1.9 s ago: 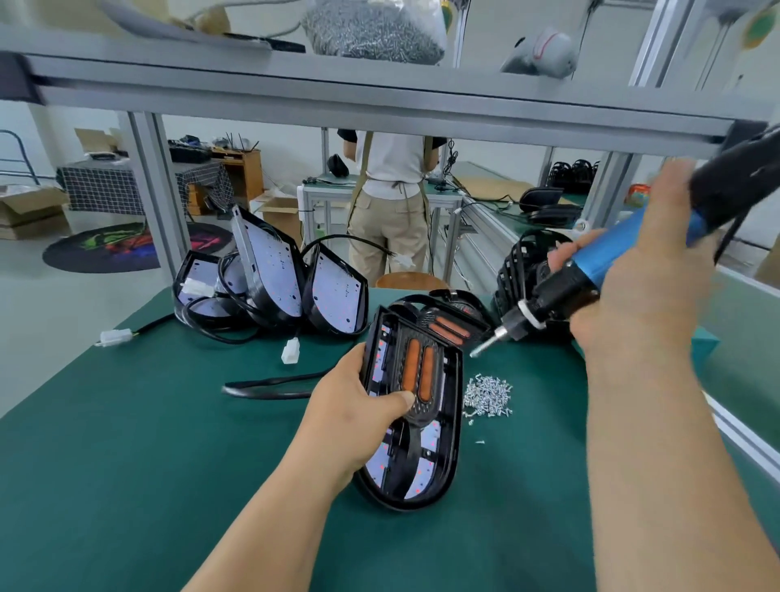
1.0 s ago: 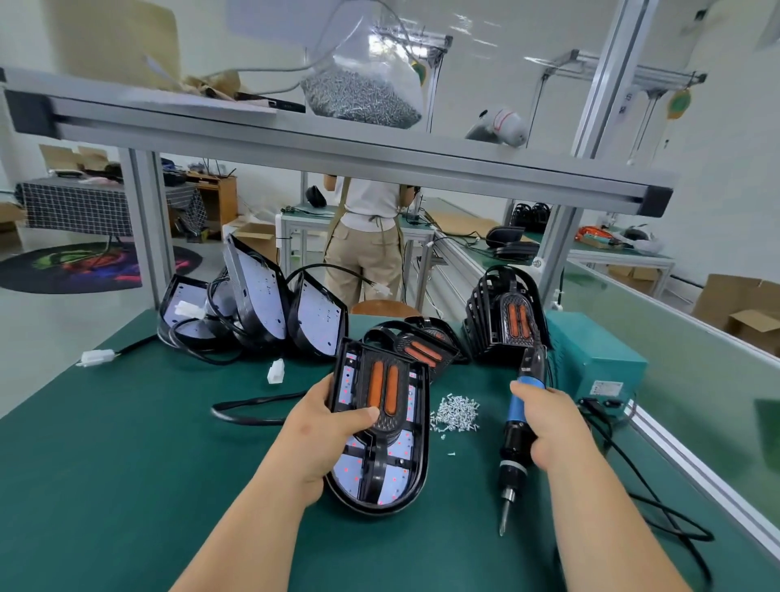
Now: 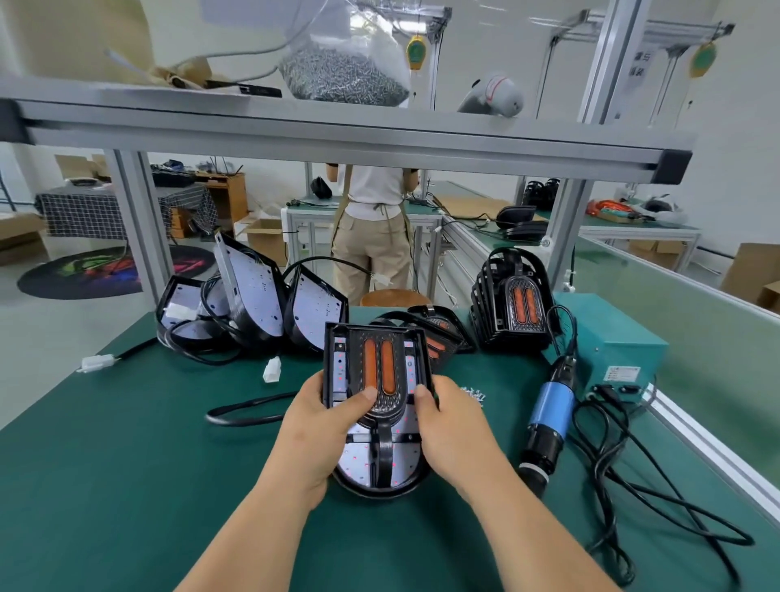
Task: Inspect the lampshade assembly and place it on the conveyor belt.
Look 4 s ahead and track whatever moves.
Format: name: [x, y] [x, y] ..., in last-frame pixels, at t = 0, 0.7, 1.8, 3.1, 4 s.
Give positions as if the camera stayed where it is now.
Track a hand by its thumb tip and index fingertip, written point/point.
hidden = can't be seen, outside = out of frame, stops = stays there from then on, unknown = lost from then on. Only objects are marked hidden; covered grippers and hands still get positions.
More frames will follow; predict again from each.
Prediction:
assembled black lamp with orange strips: [378, 406] [401, 385] [352, 352] [398, 409] [388, 411]
left hand: [370, 385]/[367, 375] [321, 409]/[301, 442] [343, 378]/[351, 364] [342, 419]/[359, 378] [336, 407]/[348, 375]
right hand: [418, 381]/[411, 400] [449, 368]/[433, 392] [381, 400]/[356, 392] [446, 352]/[432, 353] [432, 369]/[433, 367]

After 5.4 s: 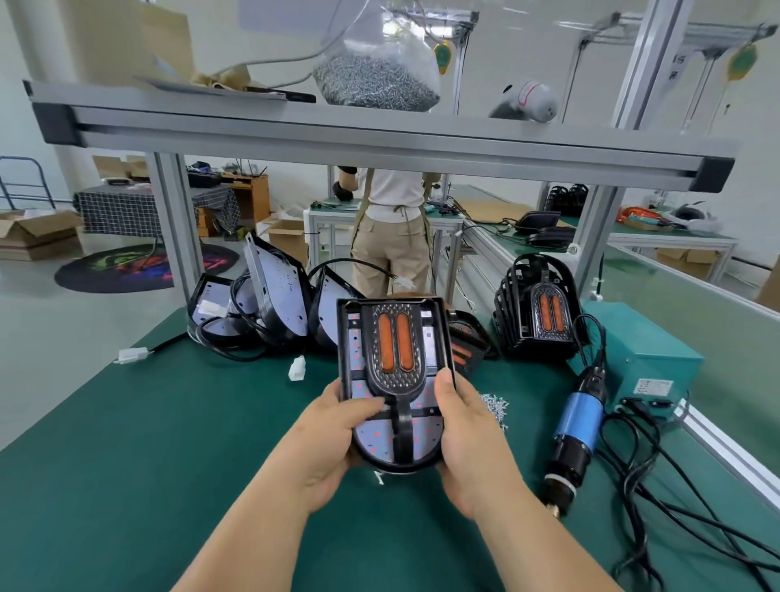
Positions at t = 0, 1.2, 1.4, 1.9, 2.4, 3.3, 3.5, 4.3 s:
assembled black lamp with orange strips: [395, 381] [410, 365] [406, 368] [432, 336] [700, 406] hidden hidden hidden
left hand: [379, 400]/[388, 384] [363, 380]/[378, 368] [363, 386]/[376, 372] [384, 348]/[392, 330] [607, 383]/[615, 359] unknown
right hand: [435, 370]/[408, 364] [416, 399]/[401, 376] [423, 384]/[402, 376] [491, 344]/[441, 344] [774, 435]/[689, 401] unknown

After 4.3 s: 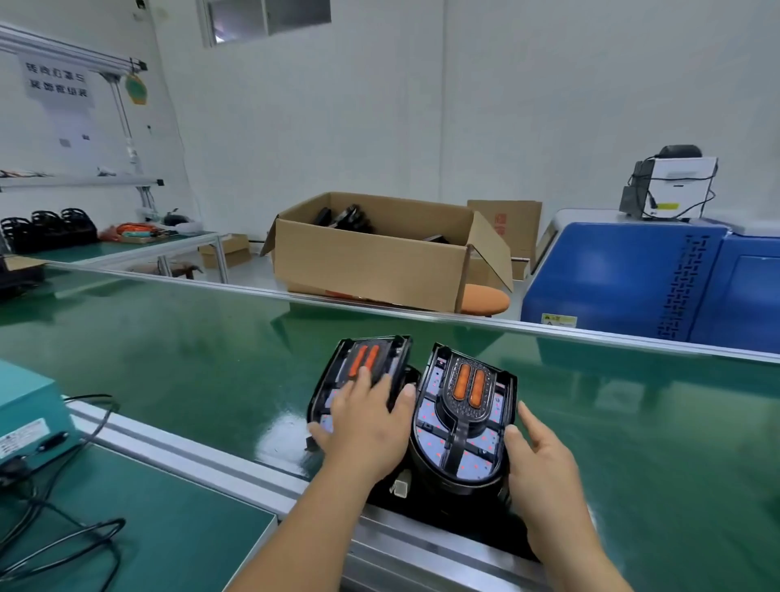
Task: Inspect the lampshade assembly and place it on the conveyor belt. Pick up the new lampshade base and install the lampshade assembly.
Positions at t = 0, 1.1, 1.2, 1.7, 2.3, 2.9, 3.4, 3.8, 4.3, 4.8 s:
assembled black lamp with orange strips: [464, 415] [466, 402] [455, 400] [448, 393] [467, 406] [472, 403] [471, 405] hidden hidden hidden
left hand: [409, 382]/[391, 371] [392, 410]/[390, 355] [380, 406]/[385, 360] [378, 396]/[396, 363] [390, 402]/[409, 368] [386, 390]/[407, 361] [255, 379]/[278, 359] outside unknown
right hand: [502, 426]/[498, 394] [505, 407]/[501, 385] [493, 399]/[484, 375] [497, 379]/[485, 388] [493, 394]/[488, 393] [480, 398]/[470, 384] [321, 348]/[321, 330] outside unknown

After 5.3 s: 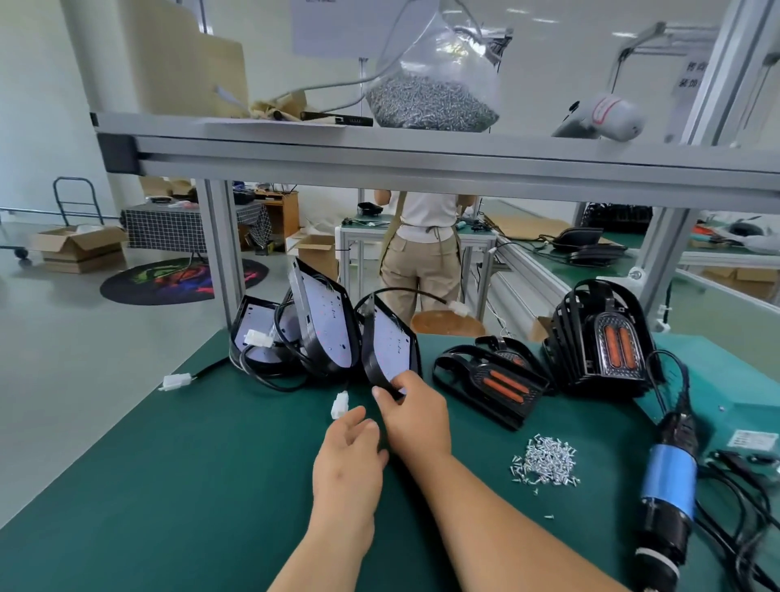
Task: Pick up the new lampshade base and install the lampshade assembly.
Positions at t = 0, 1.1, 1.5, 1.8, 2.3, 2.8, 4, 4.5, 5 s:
black lampshade base with white LED board: [390, 348] [389, 411] [395, 414] [398, 416] [411, 422] [413, 414] [403, 425] [396, 453] [422, 471]
black lampshade cover frame with orange strips: [491, 383] [482, 375] [498, 366] [473, 320] [441, 389] [412, 400] [403, 411] [395, 436] [422, 453]
left hand: [372, 430]/[369, 409] [367, 411]/[389, 402] [377, 421]/[389, 400] [375, 412]/[391, 397] [358, 382]/[412, 386] [400, 422]/[403, 390] [405, 409]/[399, 394] [393, 416]/[406, 426] [421, 432]/[430, 435]
right hand: [379, 385]/[387, 387] [459, 375]/[504, 350] [467, 368]/[520, 345] [452, 320]/[486, 297] [470, 402]/[400, 347] [443, 410]/[384, 325] [405, 436]/[404, 418] [391, 475]/[385, 457] [428, 413]/[411, 424]

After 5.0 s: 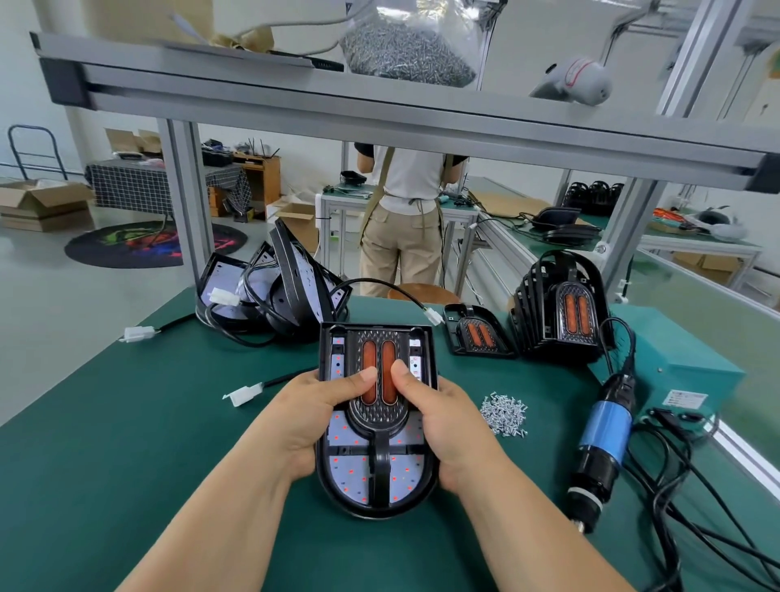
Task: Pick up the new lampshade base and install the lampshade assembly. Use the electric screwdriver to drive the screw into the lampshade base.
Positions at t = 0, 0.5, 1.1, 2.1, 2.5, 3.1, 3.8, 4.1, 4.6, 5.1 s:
blue and black electric screwdriver: [603, 441] [603, 441] [603, 441] [640, 415] [683, 422] [704, 433] [702, 421] [704, 421] [711, 413] [705, 409]
black lampshade base with white LED board: [378, 417] [364, 413] [396, 447] [392, 466] [400, 465] stops
black lampshade cover frame with orange strips: [378, 400] [365, 395] [397, 429] [393, 444] [391, 429] stops
left hand: [378, 381]/[388, 386] [365, 390]/[377, 391] [395, 443]/[356, 377] [411, 426]/[335, 348] [489, 441]/[482, 440] [495, 402]/[504, 412] [502, 410]/[517, 404] [500, 411]/[517, 401] [491, 412]/[505, 403] [499, 400]/[500, 382]
right hand: [387, 365]/[371, 376] [353, 425]/[348, 395] [634, 366]/[639, 416] [632, 367]/[625, 386] [684, 379]/[670, 396] [722, 400]/[681, 407] [724, 387]/[677, 394] [727, 385]/[680, 392] [726, 376]/[687, 384] [701, 360]/[680, 378]

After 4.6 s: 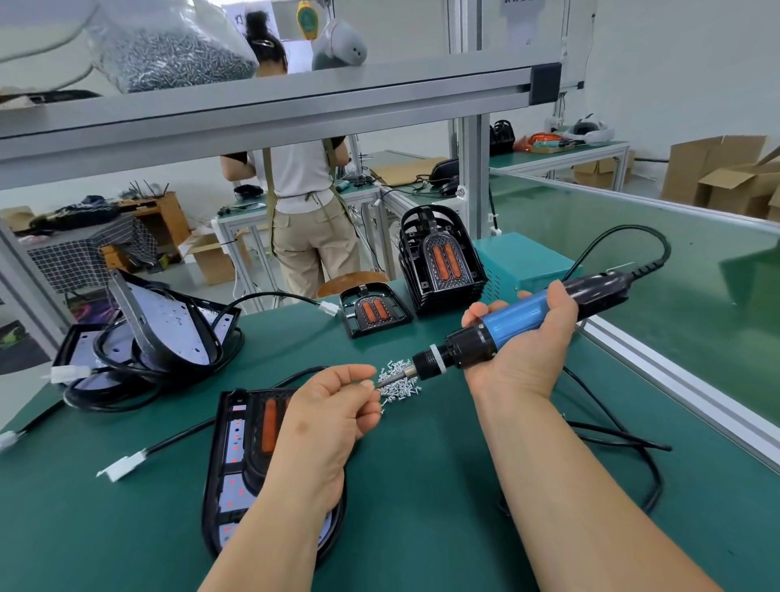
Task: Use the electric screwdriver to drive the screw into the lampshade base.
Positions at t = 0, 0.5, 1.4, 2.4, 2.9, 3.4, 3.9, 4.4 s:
blue and black electric screwdriver: [518, 320] [508, 319] [437, 270] [405, 260] [346, 281] [329, 280] [337, 278] [339, 278]
black lampshade base with white LED board: [268, 474] [268, 474] [280, 469] [270, 458] [283, 462] stops
black lampshade cover frame with orange strips: [262, 446] [262, 446] [284, 447] [277, 437] [286, 440] stops
left hand: [366, 386]/[373, 373] [365, 373]/[364, 356] [282, 434]/[268, 402] [280, 421]/[252, 371] [284, 429]/[266, 404] stops
right hand: [540, 279]/[516, 298] [515, 273]/[505, 295] [421, 235]/[430, 249] [381, 231]/[395, 238] [314, 257]/[339, 258] [294, 261]/[322, 258] [304, 260]/[327, 256] [307, 262]/[330, 259]

